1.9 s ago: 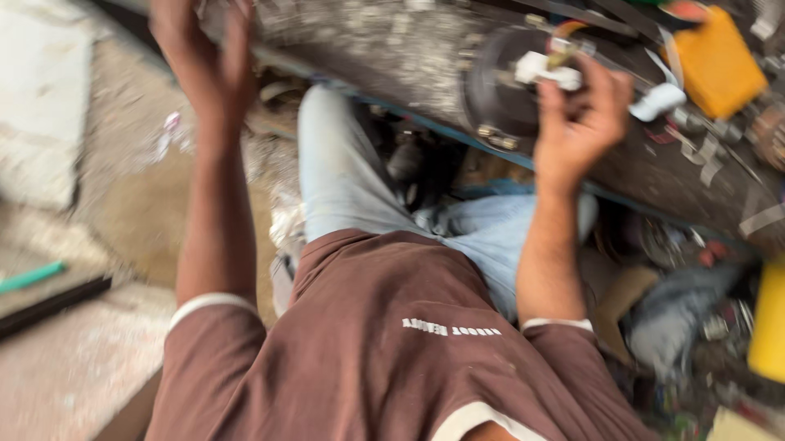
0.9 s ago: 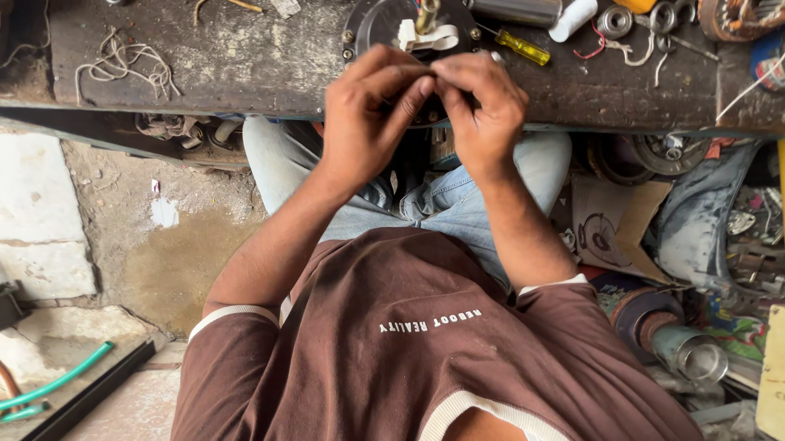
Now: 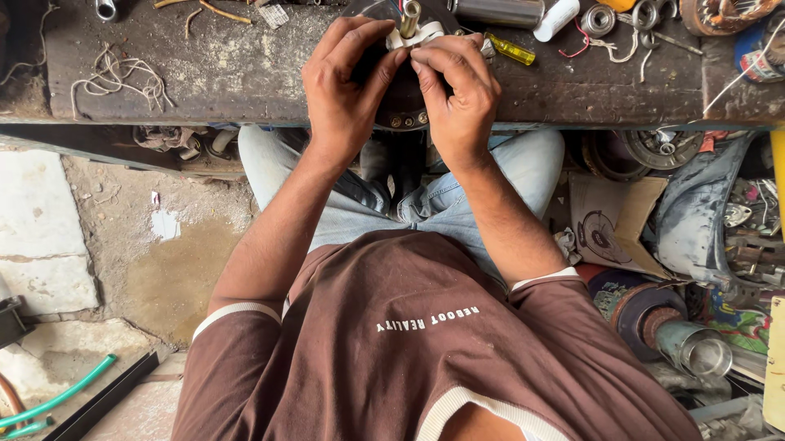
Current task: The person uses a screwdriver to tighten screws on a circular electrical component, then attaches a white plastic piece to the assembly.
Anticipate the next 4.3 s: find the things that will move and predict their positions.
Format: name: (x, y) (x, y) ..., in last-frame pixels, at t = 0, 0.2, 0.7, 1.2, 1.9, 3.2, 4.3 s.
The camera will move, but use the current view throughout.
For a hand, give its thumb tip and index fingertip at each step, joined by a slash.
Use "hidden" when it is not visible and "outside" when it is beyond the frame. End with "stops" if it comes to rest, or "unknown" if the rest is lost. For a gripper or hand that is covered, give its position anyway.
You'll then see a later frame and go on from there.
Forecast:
left hand: (403, 52)/(388, 22) (403, 50)/(388, 22) (400, 60)/(385, 30) (400, 63)/(391, 34) (401, 57)/(391, 30) (403, 48)/(391, 19) (401, 46)/(395, 6)
right hand: (415, 59)/(419, 52) (413, 53)/(417, 46) (408, 54)/(434, 23) (410, 66)/(431, 37) (417, 55)/(422, 46) (414, 41)/(434, 14) (413, 46)/(437, 31)

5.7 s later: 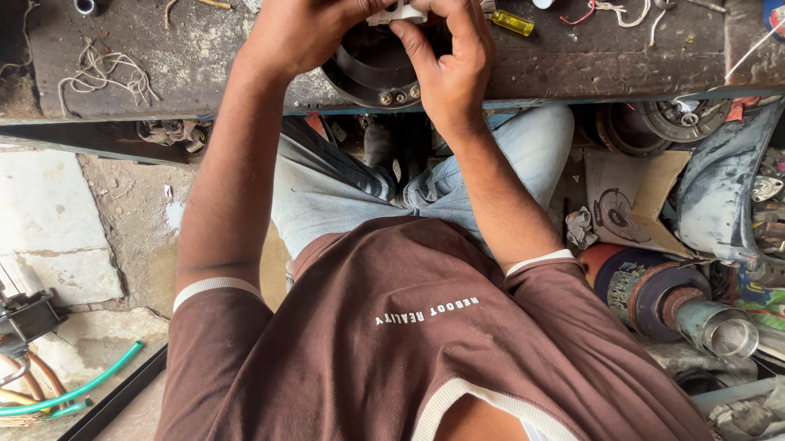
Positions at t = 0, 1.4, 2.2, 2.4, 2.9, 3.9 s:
round black fan motor with shaft: (383, 44) (389, 43) (400, 34) (406, 34) (406, 44) (399, 47)
white plastic clip: (397, 15) (400, 4) outside outside (408, 15) (398, 14)
yellow-handled screwdriver: (498, 17) (498, 17) (498, 17) (506, 4) (590, 12) (511, 78)
left hand: outside (382, 15)/outside (391, 18)/outside (391, 24)/outside (392, 37)/outside (384, 32)/outside
right hand: (392, 22)/(417, 8) (390, 16)/outside (495, 35)/(521, 8) (497, 39)/(519, 14) (540, 56)/(552, 48) (457, 93)/(484, 88)

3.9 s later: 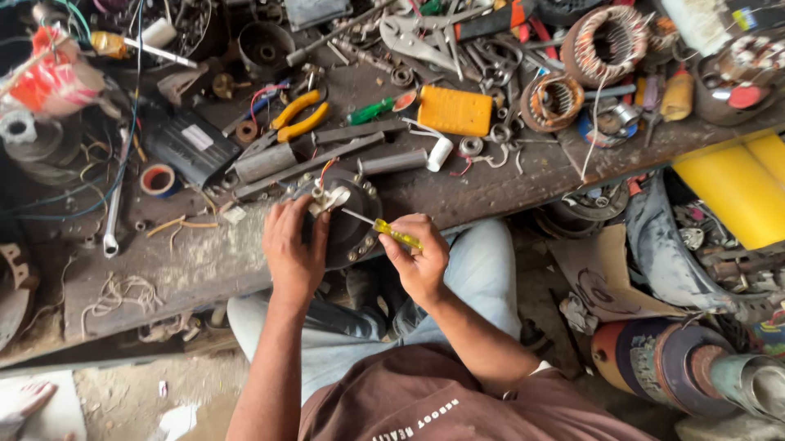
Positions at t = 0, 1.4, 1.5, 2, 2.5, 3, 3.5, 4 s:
yellow-handled screwdriver: (384, 228) (332, 247) (333, 247) (338, 245) (350, 235) stops
right hand: (383, 234)/(397, 226) (350, 250)/(351, 239) (350, 249)/(352, 238) (347, 246)/(349, 233) (356, 233)/(359, 227) (350, 227)/(362, 222) (348, 232)/(361, 225) (345, 230)/(359, 216)

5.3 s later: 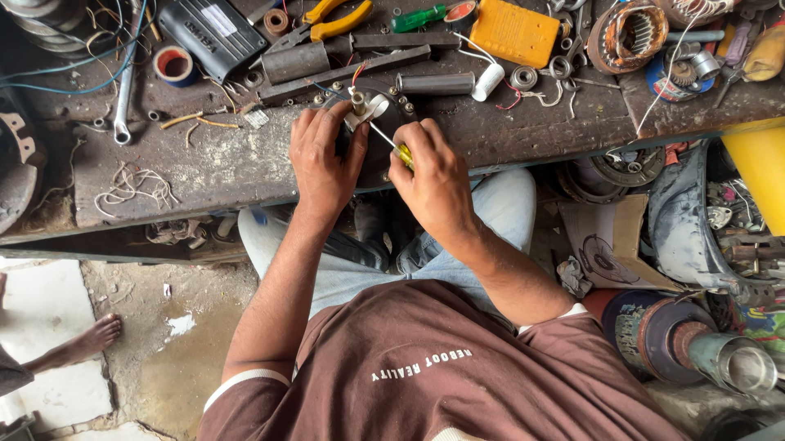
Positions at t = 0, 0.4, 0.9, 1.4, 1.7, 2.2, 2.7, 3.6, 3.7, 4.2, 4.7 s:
right hand: (388, 153)/(400, 137) (387, 145)/(400, 129) (389, 138)/(400, 125) (395, 143)/(400, 116) (392, 153)/(395, 138) (388, 152)/(393, 133) (388, 140)/(396, 126) (396, 129)/(400, 122) (394, 131)/(401, 119) stops

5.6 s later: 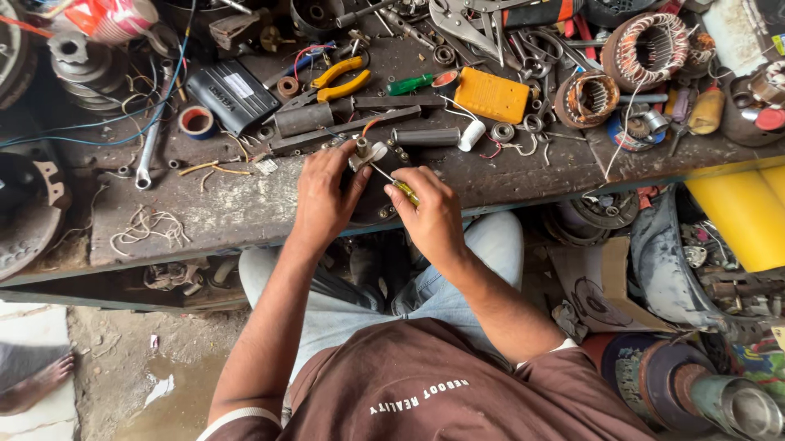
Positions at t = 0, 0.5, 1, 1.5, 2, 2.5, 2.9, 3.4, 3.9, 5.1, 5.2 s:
round black fan motor with shaft: (368, 181) (367, 191) (365, 192) (364, 193) (366, 192) (374, 200) (371, 191) (365, 189) stops
white plastic clip: (368, 156) (374, 167) (368, 171) (371, 171) (367, 171) (368, 181) (366, 175) (362, 165) (359, 166) (369, 164) (371, 164)
yellow-handled screwdriver: (400, 186) (395, 195) (390, 201) (395, 198) (393, 203) (432, 182) (425, 178) (411, 203) (395, 197) (398, 195) (400, 193)
left hand: (368, 169)/(354, 142) (366, 176)/(358, 152) (363, 189)/(349, 158) (364, 190)/(353, 157) (367, 184)/(353, 159) (368, 191)/(357, 164) (362, 183)/(352, 159) (364, 178)/(347, 157) (361, 181)/(346, 155) (365, 177)/(352, 151) (364, 178)/(351, 152)
right hand: (387, 186)/(396, 173) (391, 189)/(388, 189) (379, 200)/(386, 191) (390, 192)/(391, 192) (381, 202)/(391, 188) (428, 186)/(430, 170) (425, 183)/(427, 167) (414, 206)/(418, 196) (391, 202)/(395, 192) (395, 185)/(390, 198) (397, 184)/(392, 200)

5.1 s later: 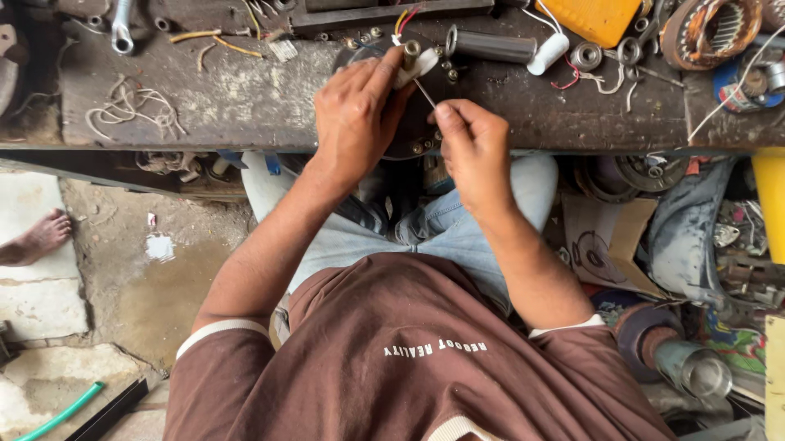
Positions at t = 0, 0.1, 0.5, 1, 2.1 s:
white plastic clip: (417, 66) (420, 67) (409, 57) (401, 60) (369, 64)
yellow-handled screwdriver: (440, 115) (444, 114) (493, 85) (478, 78) (487, 66)
left hand: (407, 85)/(399, 43) (405, 85)/(397, 43) (406, 76)/(391, 39) (392, 59)/(398, 11) (371, 68)/(379, 41)
right hand: (444, 104)/(433, 119) (447, 103)/(435, 123) (489, 80)/(485, 86) (475, 88)/(482, 75) (550, 52)/(579, 24)

